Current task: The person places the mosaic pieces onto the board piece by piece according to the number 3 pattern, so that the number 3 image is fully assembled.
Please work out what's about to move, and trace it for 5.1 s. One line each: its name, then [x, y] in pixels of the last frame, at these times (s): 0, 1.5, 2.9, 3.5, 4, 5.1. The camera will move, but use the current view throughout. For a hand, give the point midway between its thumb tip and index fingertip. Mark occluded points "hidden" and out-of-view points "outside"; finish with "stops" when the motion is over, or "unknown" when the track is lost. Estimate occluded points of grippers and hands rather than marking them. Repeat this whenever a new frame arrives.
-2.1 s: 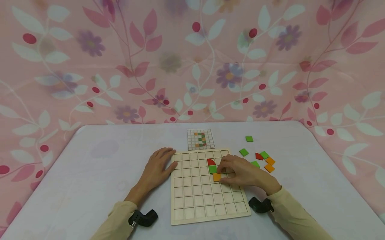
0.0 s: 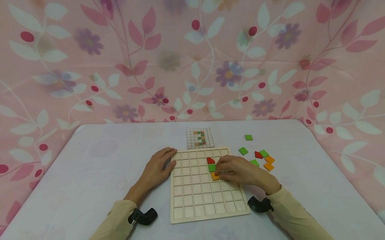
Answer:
right hand: [217, 179] [217, 177] [269, 164] [258, 167] [256, 167] [253, 167]

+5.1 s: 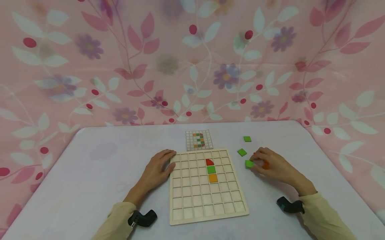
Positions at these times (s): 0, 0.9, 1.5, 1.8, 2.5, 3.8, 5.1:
green square tile: [250, 164] [239, 168] [232, 172] [228, 176] [220, 183] [215, 187] [215, 187]
right hand: [252, 168] [240, 172] [233, 176] [229, 180] [221, 187] [216, 190] [216, 190]

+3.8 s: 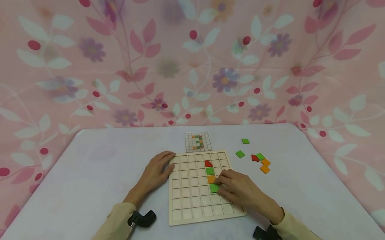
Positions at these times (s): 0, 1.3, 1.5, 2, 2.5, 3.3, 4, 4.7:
right hand: [215, 191] [215, 191] [214, 190] [215, 190] [217, 188] [216, 190] [225, 178] [241, 166]

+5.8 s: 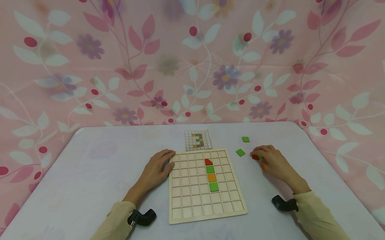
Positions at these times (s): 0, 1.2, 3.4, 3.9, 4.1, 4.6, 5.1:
red quarter-circle tile: [255, 157] [253, 159] [235, 171] [230, 175] [229, 177] [226, 181] [221, 187]
right hand: [256, 160] [251, 162] [233, 174] [228, 179] [226, 181] [222, 185] [218, 190]

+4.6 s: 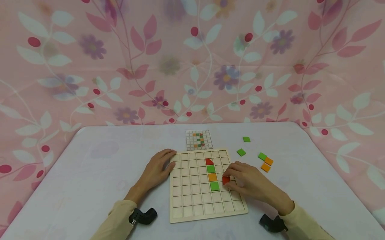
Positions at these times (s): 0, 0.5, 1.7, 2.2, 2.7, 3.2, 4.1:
red quarter-circle tile: [226, 180] [221, 186] [216, 195] stops
right hand: [223, 184] [219, 190] [213, 199] stops

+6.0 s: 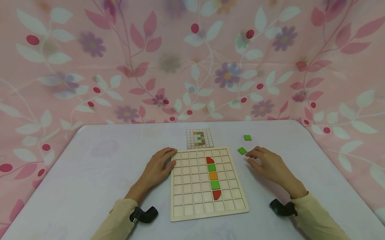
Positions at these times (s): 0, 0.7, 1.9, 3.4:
green square tile: [264, 155] [264, 155] [263, 154] [248, 152]
right hand: [246, 161] [260, 155] [263, 157] [249, 156]

